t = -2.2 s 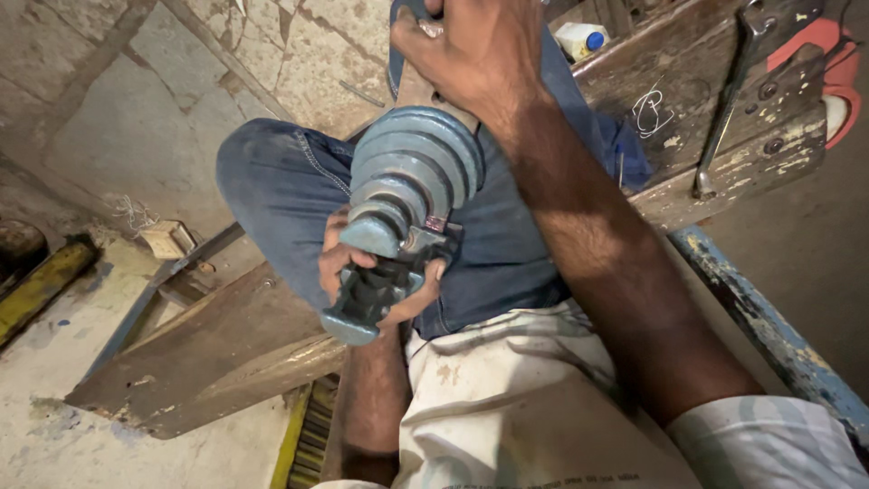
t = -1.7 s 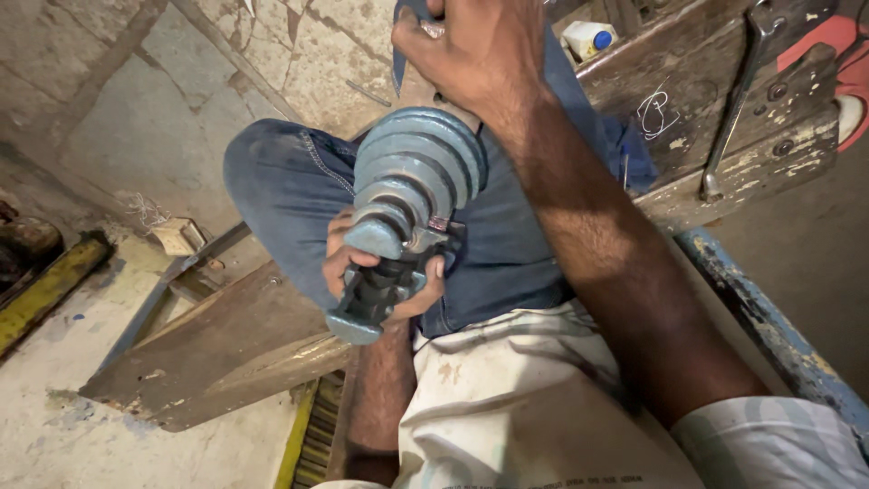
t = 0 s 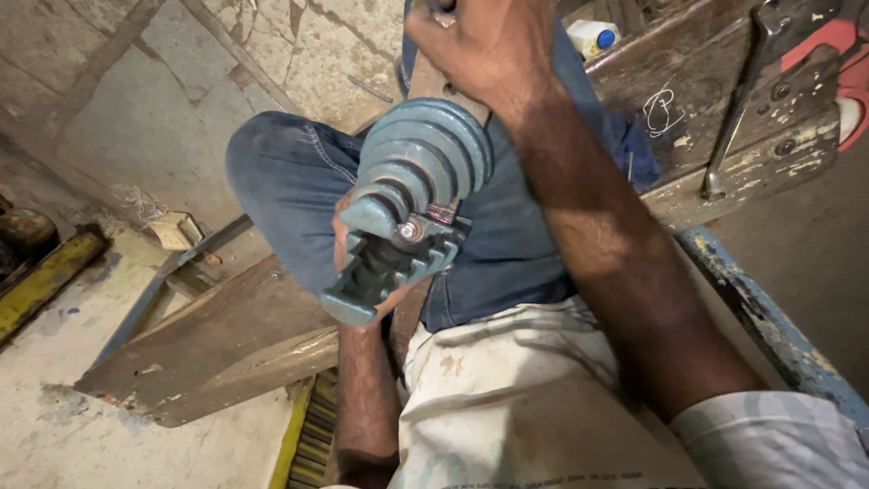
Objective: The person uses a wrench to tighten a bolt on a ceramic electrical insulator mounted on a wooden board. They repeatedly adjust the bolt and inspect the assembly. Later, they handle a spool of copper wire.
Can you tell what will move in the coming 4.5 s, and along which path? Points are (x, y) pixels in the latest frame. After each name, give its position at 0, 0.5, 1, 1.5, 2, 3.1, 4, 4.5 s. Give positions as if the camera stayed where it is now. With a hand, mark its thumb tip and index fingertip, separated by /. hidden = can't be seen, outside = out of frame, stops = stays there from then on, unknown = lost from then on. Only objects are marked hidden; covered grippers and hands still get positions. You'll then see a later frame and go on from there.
wooden board with blue stepped cones: (414, 215) (415, 212) (418, 218) (448, 246) (432, 229) (429, 252) (422, 213) (446, 218)
open-end wrench: hidden (446, 18) (570, 96) (810, 248) (567, 279) (485, 250) (478, 195) (481, 190)
left hand: (402, 230)/(385, 194) (449, 261)/(357, 186) (441, 285)/(395, 250) (454, 317)/(408, 252) (438, 306)/(405, 237) (443, 299)/(403, 257) (459, 233)/(416, 226) (459, 228)/(417, 225)

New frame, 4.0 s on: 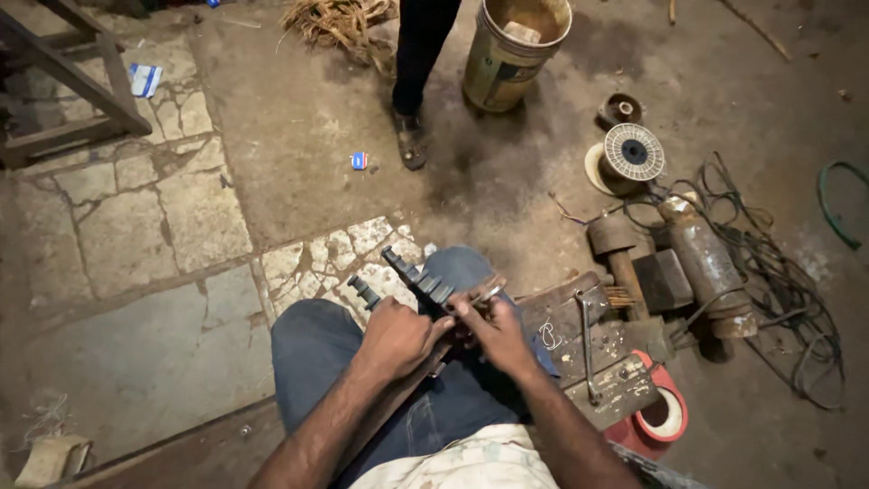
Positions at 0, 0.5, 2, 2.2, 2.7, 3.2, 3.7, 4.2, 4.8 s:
wooden board with blue stepped cones: (429, 315) (442, 325) (434, 330) (435, 331) (435, 331) (432, 341) (436, 332) (445, 338) (441, 340)
open-end wrench: (464, 304) (466, 305) (452, 310) (452, 311) (452, 309) (438, 316) (452, 308) (461, 311) (448, 301)
offset ring spanner: (588, 346) (588, 346) (584, 340) (582, 337) (584, 340) (586, 356) (585, 342) (607, 342) (419, 485)
left hand: (451, 328)/(417, 340) (451, 323)/(418, 339) (439, 324)/(410, 335) (438, 324)/(411, 336) (439, 325)/(409, 336) (430, 332)/(414, 336) (437, 329)/(420, 335) (444, 332)/(411, 349) (438, 327)/(410, 349)
right hand: (463, 306)/(455, 305) (552, 316)/(567, 301) (573, 351)/(590, 332) (579, 351)/(584, 332) (578, 349)/(581, 342) (588, 352)/(607, 334) (580, 347)/(599, 333) (604, 328)/(598, 325) outside

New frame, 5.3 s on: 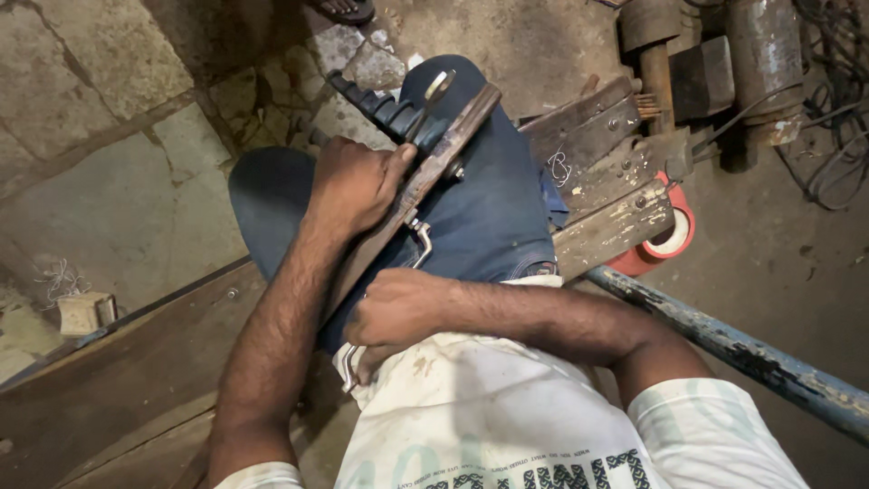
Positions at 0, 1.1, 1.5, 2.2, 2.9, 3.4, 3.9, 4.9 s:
wooden board with blue stepped cones: (418, 170) (418, 167) (416, 159) (413, 163) (412, 163) (403, 151) (385, 168) (395, 147)
open-end wrench: (422, 117) (441, 108) (432, 105) (427, 107) (422, 100) (400, 104) (392, 91) (393, 93)
offset ring spanner: (391, 299) (462, 240) (485, 184) (391, 302) (412, 290) (412, 267) (424, 159) (395, 256)
left hand: (413, 152)/(386, 178) (416, 146)/(389, 175) (413, 141)/(392, 164) (408, 145)/(379, 174) (404, 141)/(378, 171) (427, 162)/(373, 160) (396, 162)/(376, 150) (421, 149)/(378, 148)
right hand: (366, 374)/(378, 336) (426, 240)/(459, 244) (479, 154)/(495, 187) (354, 350)/(376, 331) (360, 327)/(406, 312) (349, 333)/(398, 315) (384, 128)/(399, 163) (339, 330)/(371, 299)

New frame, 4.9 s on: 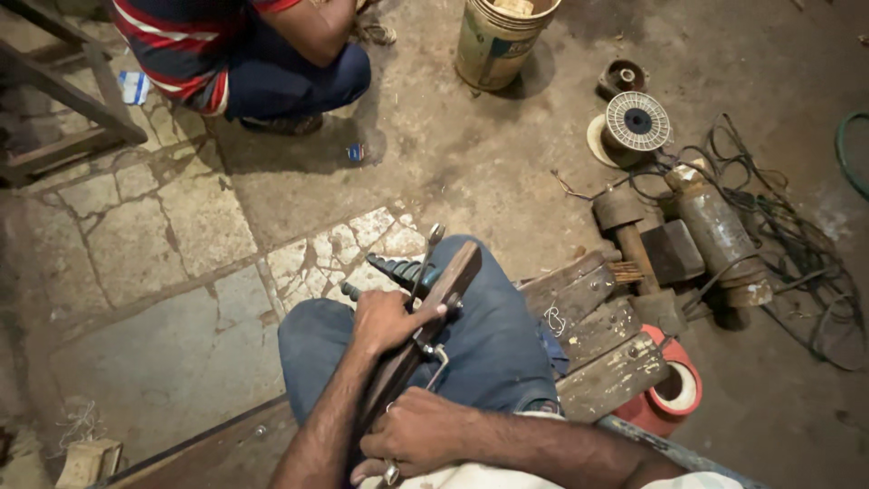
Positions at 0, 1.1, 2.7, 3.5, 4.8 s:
offset ring spanner: (418, 407) (418, 431) (431, 371) (447, 437) (420, 434)
right hand: (364, 482)/(394, 451) outside (425, 456)/(421, 435) outside outside

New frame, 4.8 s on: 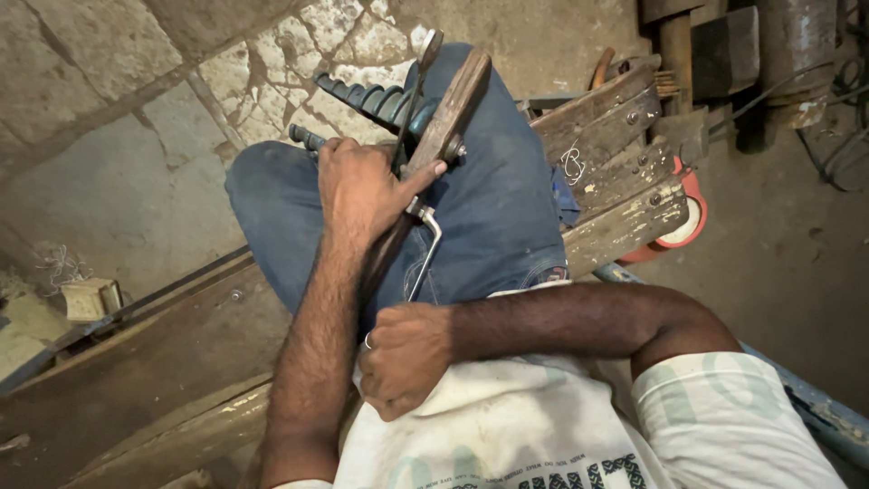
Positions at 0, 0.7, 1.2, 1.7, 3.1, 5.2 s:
wooden board with blue stepped cones: (418, 160) (426, 161) (422, 150) (415, 149) (418, 182) hidden
open-end wrench: (411, 103) (437, 107) (464, 124) (444, 133) hidden hidden
offset ring spanner: (410, 299) (436, 289) (494, 116) (490, 117) (572, 166) (578, 176)
left hand: (442, 170)/(387, 170) (446, 179)/(405, 148) (461, 182)/(425, 163) (457, 184)/(412, 152) (443, 188)/(398, 168) unknown
right hand: (378, 400)/(394, 382) (378, 337)/(390, 303) (450, 123)/(469, 100) (447, 114)/(456, 103) (572, 171)/(588, 149) (768, 389)/(835, 424)

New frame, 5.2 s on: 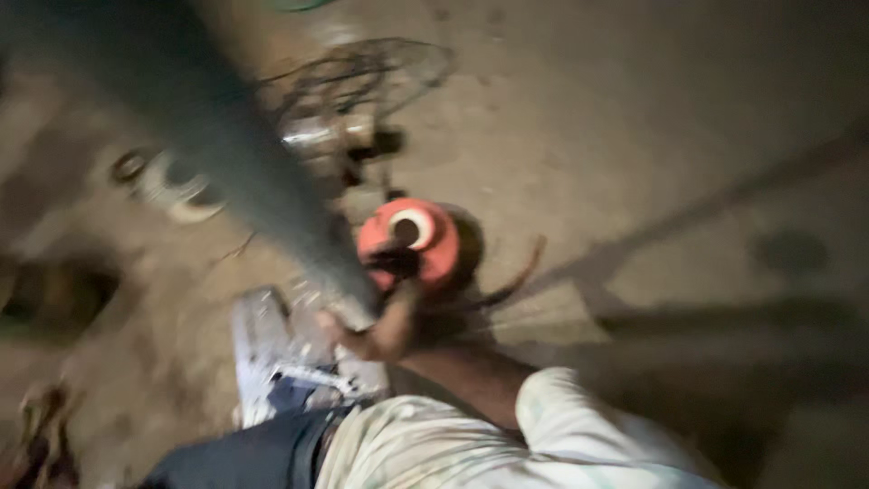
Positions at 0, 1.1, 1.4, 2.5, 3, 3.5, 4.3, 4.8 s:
right hand: (320, 322)/(337, 280) outside outside outside outside outside outside outside

